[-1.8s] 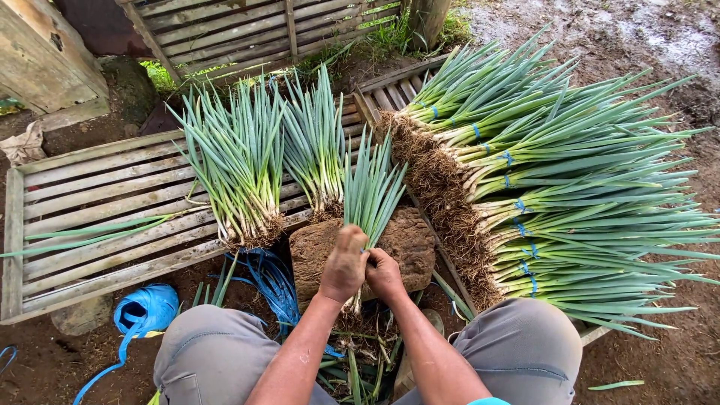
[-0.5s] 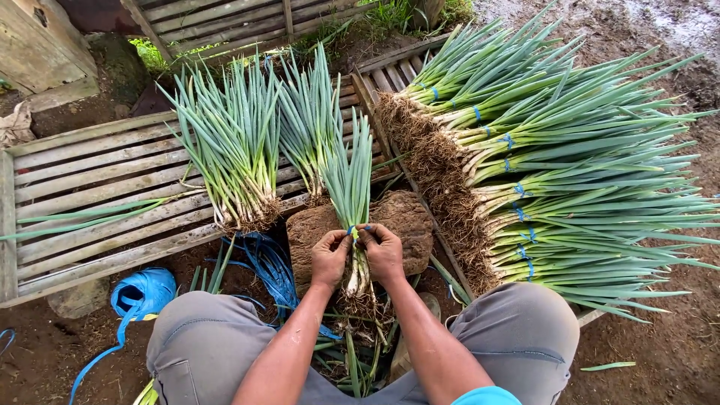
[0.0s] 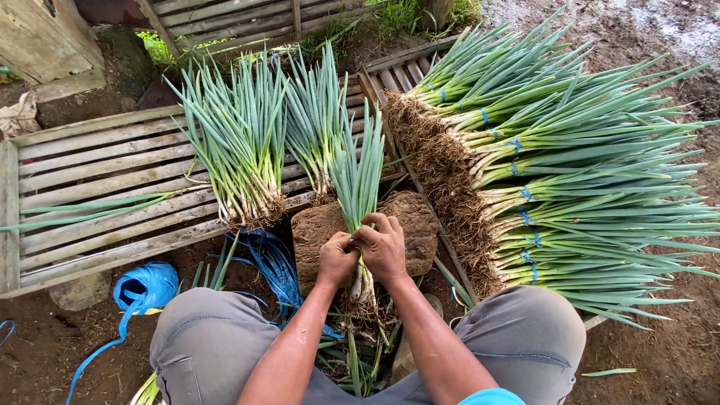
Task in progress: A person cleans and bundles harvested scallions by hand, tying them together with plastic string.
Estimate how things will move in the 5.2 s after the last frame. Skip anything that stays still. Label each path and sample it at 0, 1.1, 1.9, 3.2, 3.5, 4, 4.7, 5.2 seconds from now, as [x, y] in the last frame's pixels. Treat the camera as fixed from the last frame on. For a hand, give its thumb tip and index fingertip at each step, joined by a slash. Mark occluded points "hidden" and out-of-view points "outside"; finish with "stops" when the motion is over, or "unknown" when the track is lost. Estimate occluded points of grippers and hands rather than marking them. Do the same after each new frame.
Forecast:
short blue plastic string: [352, 242] [352, 234] hidden [366, 238] [372, 233] [366, 236] stops
right hand: [352, 238]/[354, 237] [368, 247]/[365, 243] [372, 238]/[359, 233] [375, 236]/[371, 233] [389, 223]/[391, 212] [372, 225]/[376, 221] [387, 221]/[388, 225] [392, 223]/[393, 227]

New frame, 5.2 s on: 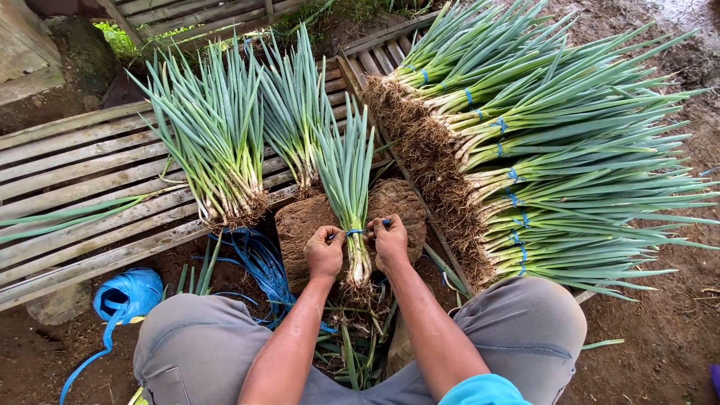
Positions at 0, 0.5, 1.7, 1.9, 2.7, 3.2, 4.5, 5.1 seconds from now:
short blue plastic string: [356, 232] [353, 233] [346, 230] hidden hidden hidden hidden [333, 236]
left hand: [344, 233]/[342, 235] [343, 237]/[342, 240] [345, 232]/[348, 232] [341, 232]/[344, 231] [330, 239]/[331, 241] [323, 238]/[327, 234] [333, 237]/[332, 235] [325, 240]/[327, 242]
right hand: [380, 216]/[381, 220] [377, 218]/[374, 223] [355, 218]/[354, 210] [346, 233]/[341, 223] [338, 235]/[338, 238] [336, 236]/[335, 231] [338, 233]/[336, 232] [346, 238]/[343, 236]

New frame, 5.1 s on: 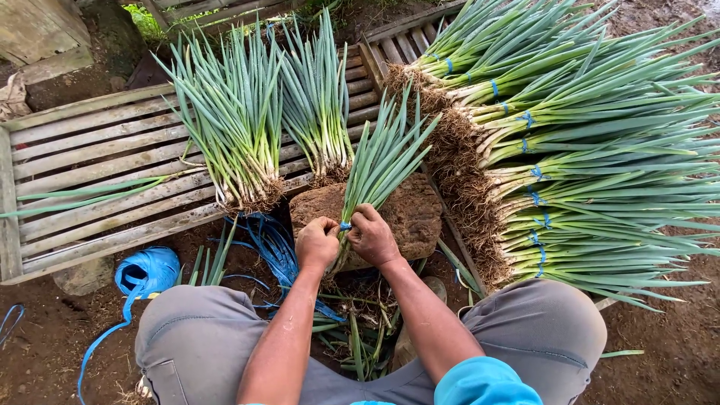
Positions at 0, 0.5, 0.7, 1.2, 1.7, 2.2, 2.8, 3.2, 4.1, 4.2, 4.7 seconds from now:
thick scallion bunch: [370, 183] [371, 186] [371, 185] [373, 183] [374, 192] [371, 184] [435, 140] [628, 83] [603, 127] [575, 140] [575, 140]
short blue plastic string: [345, 226] [346, 230] [346, 230] [348, 229] [350, 235] [353, 242] [389, 209] [556, 104] [539, 143] [530, 147] [530, 147]
left hand: [338, 230]/[340, 232] [336, 233]/[337, 238] [335, 233]/[337, 237] [338, 234]/[338, 235] [341, 213]/[348, 225] [347, 210]/[350, 206] [330, 193]/[341, 187] [378, 234]/[384, 233] [386, 250]/[384, 256] [375, 245]/[374, 256] [319, 227]/[288, 235]
right hand: [359, 228]/[355, 226] [359, 232]/[356, 230] [357, 234]/[356, 231] [363, 233]/[364, 228] [356, 230]/[376, 223] [354, 242]/[357, 221] [399, 214]/[407, 191] [579, 98]/[587, 103] [553, 140]/[580, 141] [516, 135]/[530, 126] [424, 206]/[443, 210]

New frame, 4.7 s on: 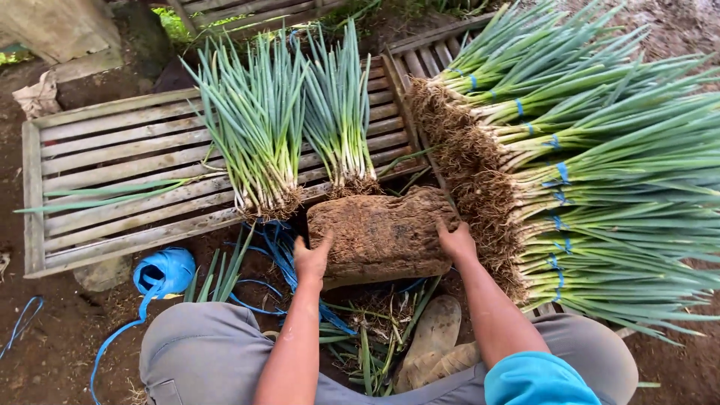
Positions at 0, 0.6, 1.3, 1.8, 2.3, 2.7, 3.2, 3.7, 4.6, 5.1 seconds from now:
long-leaved scallion bunch: hidden hidden hidden [342, 128] [340, 114] [338, 115] [341, 112] [342, 122] [353, 189] [361, 185]
slim scallion bunch: hidden hidden hidden [354, 127] [350, 113] [350, 114] [352, 111] [354, 121] [372, 190] [390, 188]
left hand: [334, 234]/[302, 239] [334, 244]/[316, 243] [331, 233]/[308, 239] [328, 256]/[325, 232] [283, 194]/[274, 184] [281, 194]/[271, 179] [283, 196]/[273, 182] [284, 194]/[274, 184] [359, 236]/[348, 217] [353, 240]/[348, 211]
right hand: [442, 219]/[460, 224] [428, 215]/[453, 222] [434, 230]/[449, 228] [374, 172]/[381, 166] [340, 152]/[362, 140] [359, 156]/[365, 154] [342, 157]/[367, 146] [344, 173]/[364, 170] [349, 251]/[362, 237] [355, 230]/[369, 214]

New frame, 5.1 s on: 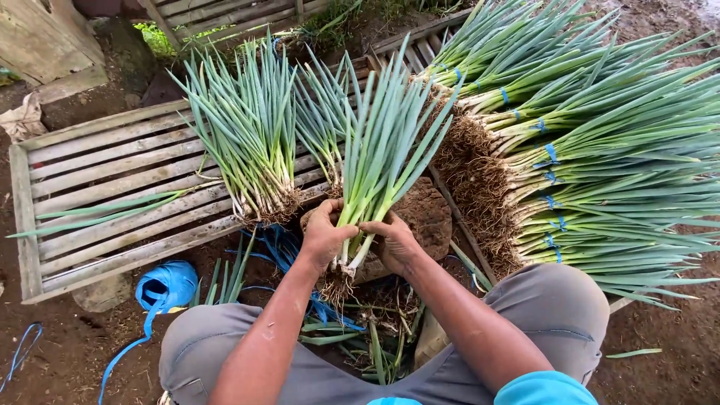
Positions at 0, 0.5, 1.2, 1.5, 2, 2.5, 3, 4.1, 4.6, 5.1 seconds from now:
long-leaved scallion bunch: [362, 180] [373, 170] [391, 178] [353, 177] [296, 160] [240, 171] [172, 195] [121, 199] [101, 208] [74, 217]
slim scallion bunch: [390, 180] [398, 171] [412, 173] [396, 166] [420, 149] [446, 151] [471, 159] [439, 190] [456, 183] [398, 201]
left hand: [360, 233]/[352, 207] [371, 234]/[361, 205] [379, 256]/[369, 218] [367, 238]/[359, 221] [341, 210]/[330, 207] [310, 207]/[303, 204] [260, 198]/[245, 210] [201, 193]/[186, 203] [193, 197]/[173, 208] [164, 200]/[148, 210]
right hand: [359, 225]/[370, 209] [371, 207]/[378, 196] [374, 201]/[397, 186] [360, 204]/[388, 181] [367, 189]/[379, 171] [391, 176]/[404, 162] [422, 171]/[431, 168] [376, 225]/[394, 210] [407, 211]/[399, 199] [364, 200]/[361, 188]

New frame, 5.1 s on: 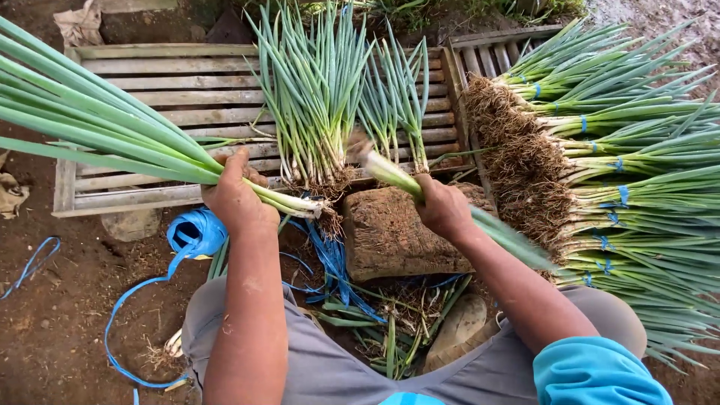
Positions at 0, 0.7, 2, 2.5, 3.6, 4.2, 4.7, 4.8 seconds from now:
long-leaved scallion bunch: [152, 146] [152, 149] [155, 146] [156, 147] [173, 139] [243, 124] [360, 130] [376, 142]
slim scallion bunch: [456, 208] [457, 217] [446, 226] [453, 226] [487, 164] [461, 186] [472, 184] [472, 184]
left hand: [237, 150]/[218, 157] [238, 149]/[217, 154] [240, 149]/[220, 154] [238, 149]/[217, 155] [250, 148]/[230, 153] [308, 158]/[294, 160] [407, 184]/[393, 176] [411, 197]/[403, 181]
right hand: [417, 197]/[417, 184] [426, 206]/[419, 198] [414, 213]/[411, 199] [404, 209]/[407, 198] [425, 195]/[416, 192] [487, 226]/[454, 203] [397, 242]/[396, 216] [398, 242]/[398, 232]

